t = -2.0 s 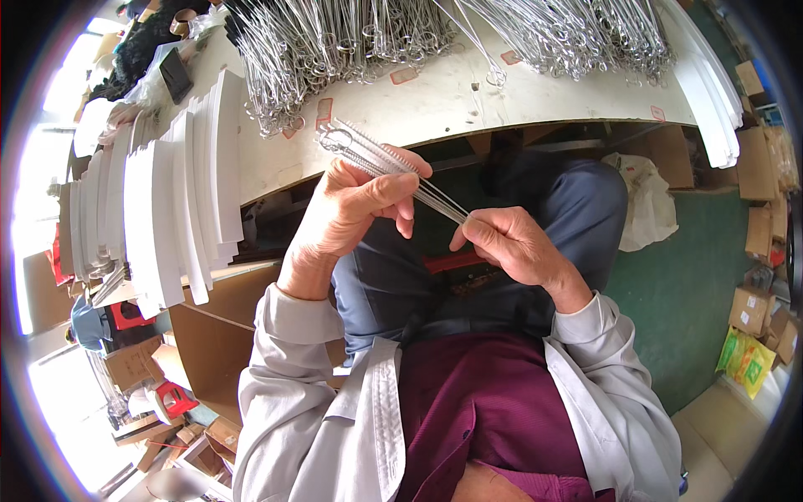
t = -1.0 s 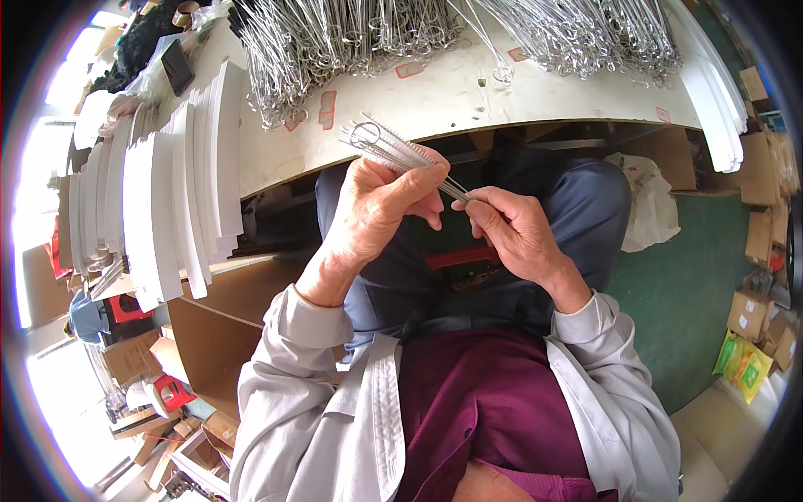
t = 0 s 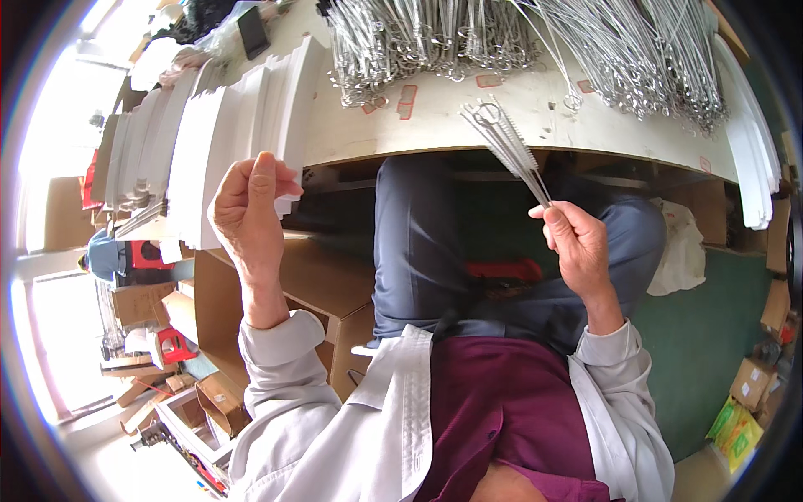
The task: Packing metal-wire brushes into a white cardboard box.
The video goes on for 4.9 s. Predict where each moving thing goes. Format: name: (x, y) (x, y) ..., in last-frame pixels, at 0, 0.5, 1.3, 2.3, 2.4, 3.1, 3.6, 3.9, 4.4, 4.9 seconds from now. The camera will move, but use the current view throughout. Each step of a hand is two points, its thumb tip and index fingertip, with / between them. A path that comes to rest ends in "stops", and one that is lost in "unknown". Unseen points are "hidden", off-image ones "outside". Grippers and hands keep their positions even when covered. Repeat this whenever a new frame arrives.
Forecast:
bundle of wire brushes: (537, 188) (539, 191) (526, 152) (489, 114) (502, 115) stops
long white cardboard box: hidden hidden hidden hidden hidden (747, 141) (747, 141) (750, 145) (772, 203) (578, 120)
left hand: (265, 158)/(279, 160) (298, 149)/(299, 142) (510, 173)/(520, 131) (473, 120)/(472, 96) (469, 120)/(471, 94) (457, 122)/(459, 94) (459, 121)/(459, 96) unknown
right hand: (547, 209)/(532, 215) (548, 212)/(533, 216) (537, 161)/(552, 165) (515, 146)/(524, 116) (557, 158)/(567, 143) (733, 193)/(751, 181) (736, 195)/(749, 183) (741, 203)/(756, 190) (752, 253)/(766, 254) (651, 238)/(681, 192)

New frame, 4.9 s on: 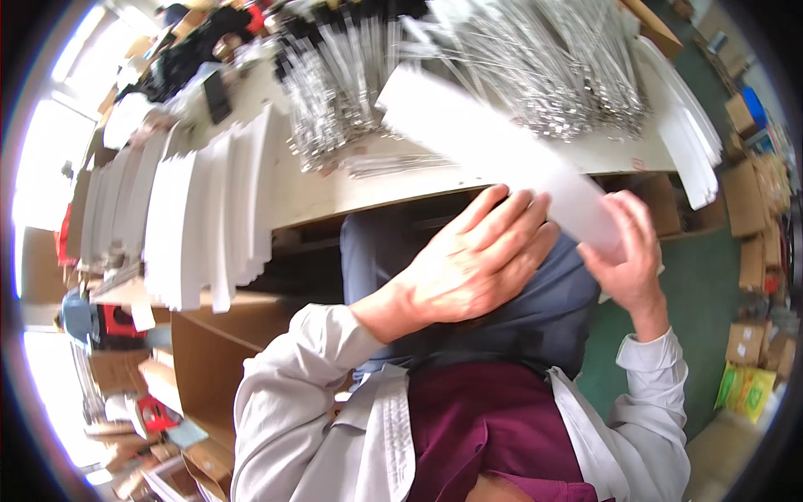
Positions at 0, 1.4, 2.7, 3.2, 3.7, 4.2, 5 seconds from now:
bundle of wire brushes: (420, 162) (420, 162) (443, 155) (431, 160) (430, 213) (422, 270) (434, 268)
long white cardboard box: (504, 157) (381, 249) (362, 94) stops
long white cardboard box: hidden hidden (228, 213) (210, 204) (249, 196) (301, 184) (264, 210)
left hand: (523, 268)/(547, 227) (447, 253)/(448, 219) (236, 252)/(215, 266) (205, 243)/(219, 253) (224, 237)/(266, 206) (274, 215)/(323, 180) (280, 208)/(304, 193)
right hand: (590, 244)/(607, 195) (481, 260)/(476, 211) (466, 160)/(467, 155) (456, 172)/(458, 167) (448, 237)/(441, 238) (443, 288)/(440, 284) (466, 283)/(459, 273)

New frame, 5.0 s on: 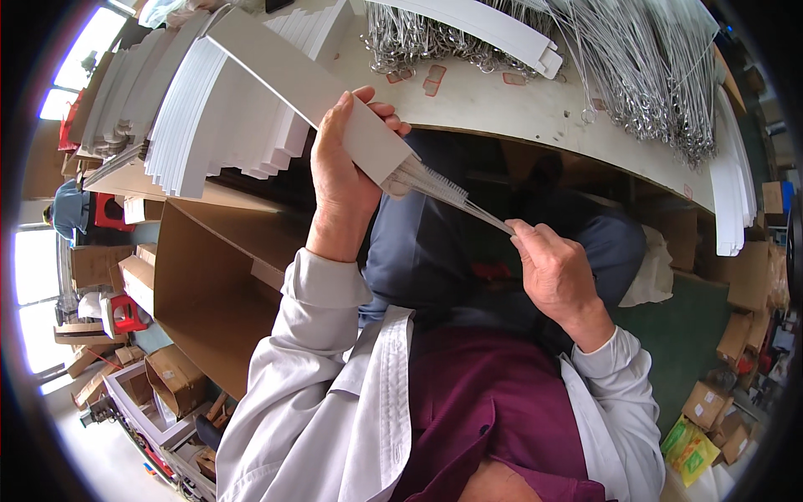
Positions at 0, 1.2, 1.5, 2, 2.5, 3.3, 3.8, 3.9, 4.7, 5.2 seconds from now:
bundle of wire brushes: (483, 215) hidden hidden hidden (503, 219) hidden hidden hidden hidden hidden
long white cardboard box: (314, 98) (404, 134) (405, 141) (422, 224) (456, 237) (473, 243) (472, 248) (474, 248) (476, 253) (481, 254)
left hand: (345, 94)/(372, 89) (450, 136)/(482, 142) (469, 153)/(496, 158) (464, 241)/(488, 193) (463, 249)/(465, 202) (471, 261)/(463, 216) (479, 266)/(476, 214) (481, 268)/(480, 213) (480, 263)/(474, 222) (481, 267)/(475, 227)
right hand: (518, 240)/(515, 227) (523, 164)/(513, 163) (520, 171)/(510, 200) (498, 209)/(501, 213) (517, 223)/(525, 206) (497, 235)/(498, 221) (501, 251)/(486, 233) (503, 248)/(490, 230) (487, 244)/(486, 232) (492, 236)/(491, 244)

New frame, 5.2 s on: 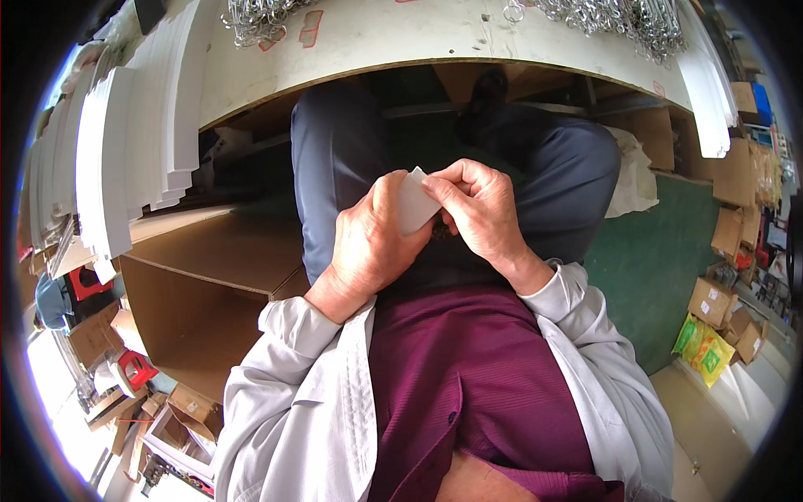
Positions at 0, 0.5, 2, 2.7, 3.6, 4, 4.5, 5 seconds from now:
long white cardboard box: outside outside outside outside (334, 93) (334, 117) (334, 146) (351, 151)
long white cardboard box: (415, 206) (414, 209) (115, 115) (107, 137) hidden hidden hidden hidden
left hand: (425, 216)/(403, 174) (425, 221)/(403, 176) (131, 128)/(124, 117) (190, 128)/(165, 91) (381, 118)/(381, 44) (385, 126)/(387, 60) (390, 154)/(393, 91) (397, 159)/(401, 105)
right hand: (426, 180)/(429, 188) (428, 184)/(428, 194) (406, 171)/(402, 164) outside (415, 114)/(415, 35) (444, 114)/(467, 72) (446, 117)/(446, 110) (453, 146)/(461, 102)

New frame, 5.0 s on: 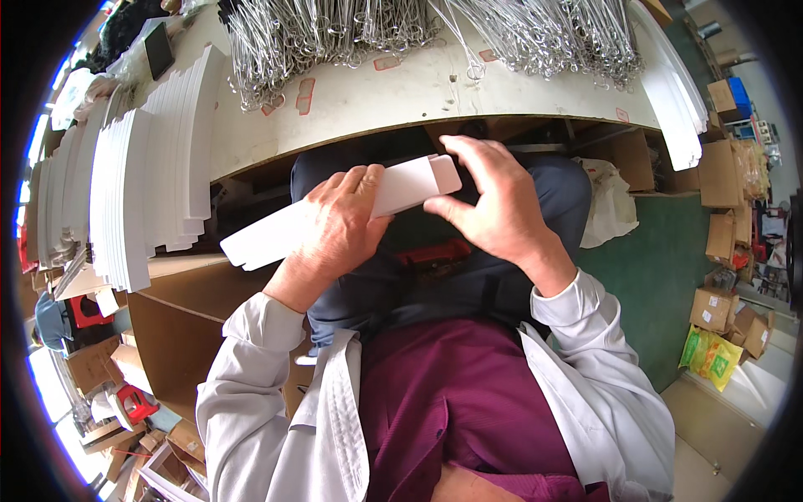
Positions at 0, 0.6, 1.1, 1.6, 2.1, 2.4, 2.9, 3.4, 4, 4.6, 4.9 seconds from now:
long white cardboard box: (345, 211) (375, 205) (341, 139) (351, 117) (355, 116) (353, 134) (364, 200) (392, 220) (406, 233) (407, 243) (405, 246)
left hand: (386, 217)/(385, 169) (391, 228)/(385, 180) (353, 159)/(340, 111) (368, 135)/(349, 95) (330, 154)/(299, 109) (299, 170)/(281, 137) (383, 225)/(361, 185) (400, 244)/(378, 197) (423, 256)/(407, 200) (422, 254)/(410, 220) (421, 252)/(400, 205)
right hand: (431, 203)/(437, 163) (429, 215)/(418, 169) (409, 142)/(399, 101) (411, 126)/(400, 86) (432, 131)/(429, 76) (447, 129)/(444, 86) (412, 191)/(403, 155) (431, 211)/(437, 183) (415, 232)/(419, 247) (417, 236)/(421, 213) (419, 230)/(417, 232)

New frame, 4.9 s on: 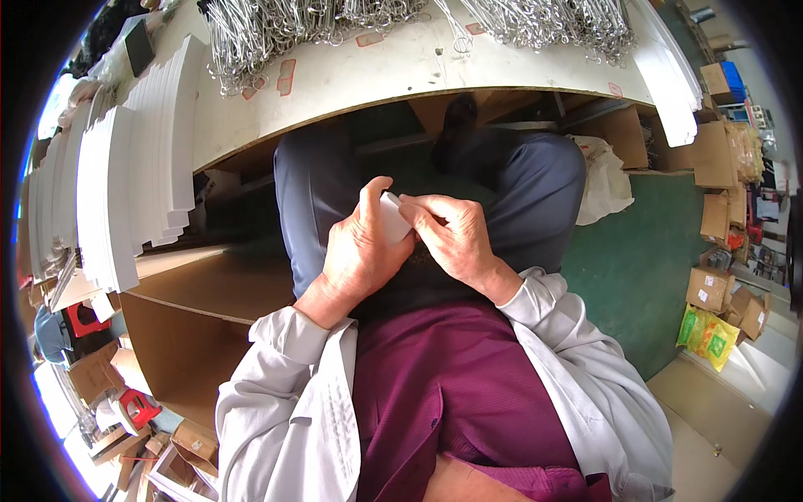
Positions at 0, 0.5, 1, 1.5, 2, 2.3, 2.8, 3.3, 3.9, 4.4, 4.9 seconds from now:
long white cardboard box: (393, 222) (399, 228) (400, 230) (394, 226) (391, 227) (385, 219) (340, 142) (346, 82) (330, 56) stops
pair of white-bristled wire brushes: (444, 9) hidden hidden hidden hidden hidden hidden outside outside outside outside
left hand: (410, 229)/(386, 180) (410, 234)/(393, 202) (412, 237)/(393, 204) (407, 236)/(384, 197) (403, 235)/(386, 198) (400, 231)/(379, 188) (317, 195)/(303, 146) (309, 121)/(306, 74) (392, 74)/(384, 61) (354, 65)/(351, 74) unknown
right hand: (407, 205)/(405, 207) (410, 200)/(413, 210) (410, 206)/(414, 217) (392, 234)/(396, 197) (395, 231)/(393, 196) (391, 219)/(387, 188) (454, 95)/(452, 84) (449, 35)/(462, 25) (411, 20)/(402, 32) outside outside

